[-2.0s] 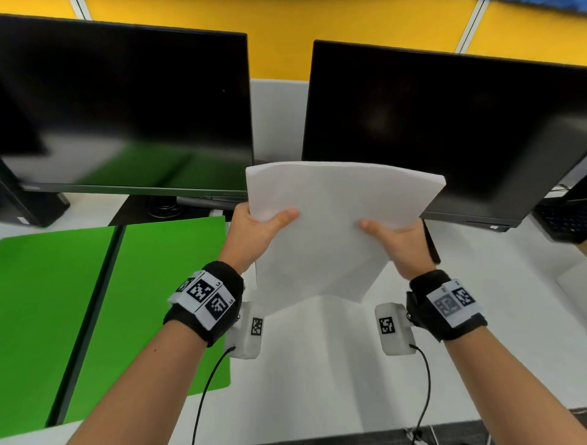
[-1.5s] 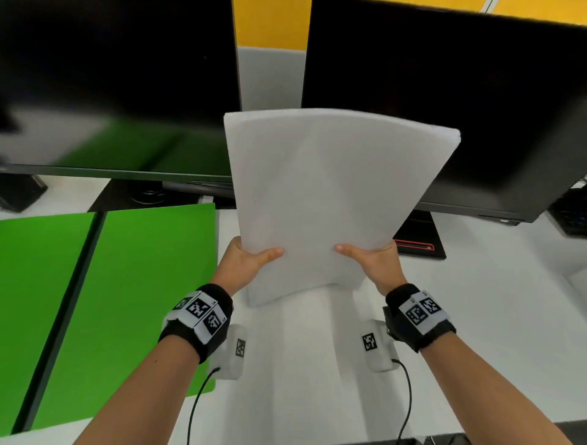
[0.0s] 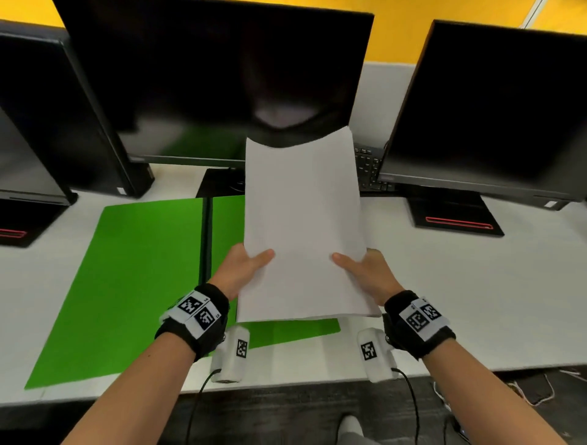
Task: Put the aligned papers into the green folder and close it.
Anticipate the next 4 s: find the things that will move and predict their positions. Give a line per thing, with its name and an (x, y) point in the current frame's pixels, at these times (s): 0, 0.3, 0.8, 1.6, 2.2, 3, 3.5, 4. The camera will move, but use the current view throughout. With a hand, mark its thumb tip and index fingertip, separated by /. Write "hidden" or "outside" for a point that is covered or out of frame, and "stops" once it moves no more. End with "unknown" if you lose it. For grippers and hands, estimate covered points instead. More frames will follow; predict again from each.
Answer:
stack of white papers: (303, 229) (274, 243) (306, 263) (308, 283) (305, 295) stops
left hand: (273, 252)/(273, 244) (211, 268)/(214, 267) (236, 289)/(236, 273) (253, 311)/(252, 293) (252, 318)/(251, 286) (260, 320)/(261, 296) (270, 393)/(274, 312) (275, 387)/(273, 316)
right hand: (333, 252)/(334, 249) (305, 268)/(308, 264) (333, 284)/(337, 282) (337, 298)/(343, 300) (334, 312)/(341, 312) (336, 313)/(363, 302) (363, 315)/(363, 321) (359, 316)/(369, 299)

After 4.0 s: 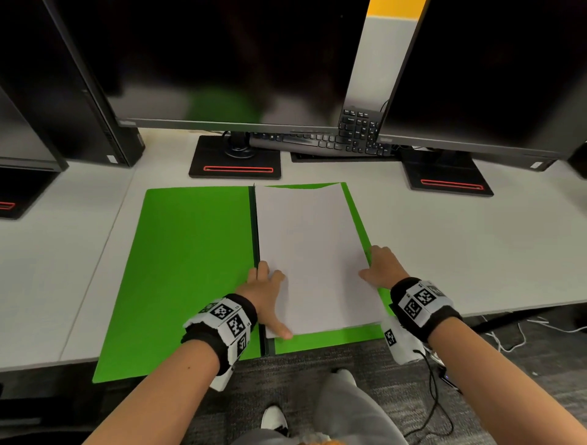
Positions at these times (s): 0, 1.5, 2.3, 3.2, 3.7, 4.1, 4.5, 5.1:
green folder with black spine: (257, 262) (257, 262) (257, 262) (262, 262) (245, 260) (260, 252) (325, 247) (320, 254)
left hand: (288, 336)/(280, 275) (266, 226)/(264, 195) (260, 258)/(274, 239) (167, 275)/(159, 248) (130, 223)/(132, 198) (232, 146)/(243, 148) (318, 224)/(307, 205) (313, 275)/(298, 243)
right hand: (362, 271)/(370, 257) (335, 225)/(320, 188) (355, 249)/(350, 242) (269, 285)/(260, 243) (274, 310)/(260, 242) (270, 265)/(278, 221) (358, 188)/(356, 167) (359, 266)/(360, 241)

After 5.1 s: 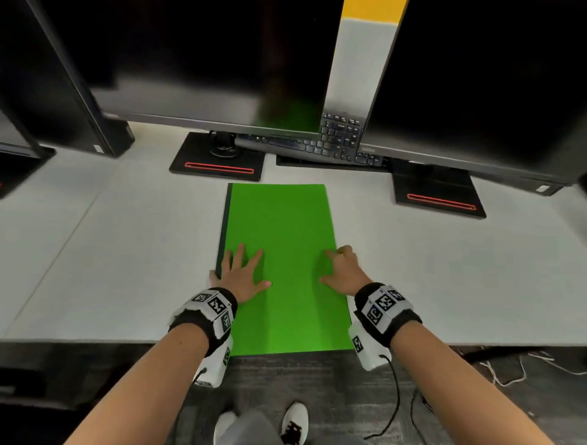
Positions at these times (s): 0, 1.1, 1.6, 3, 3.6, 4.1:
green folder with black spine: (283, 261) (286, 260) (343, 242) (355, 244) stops
left hand: (270, 282)/(262, 248) (258, 273)/(226, 254) (320, 250)/(288, 232) (338, 288)/(331, 254) (342, 289)/(334, 254) (337, 291)/(335, 254)
right hand: (320, 278)/(327, 252) (323, 275)/(346, 267) (375, 256)/(396, 251) (377, 284)/(384, 251) stops

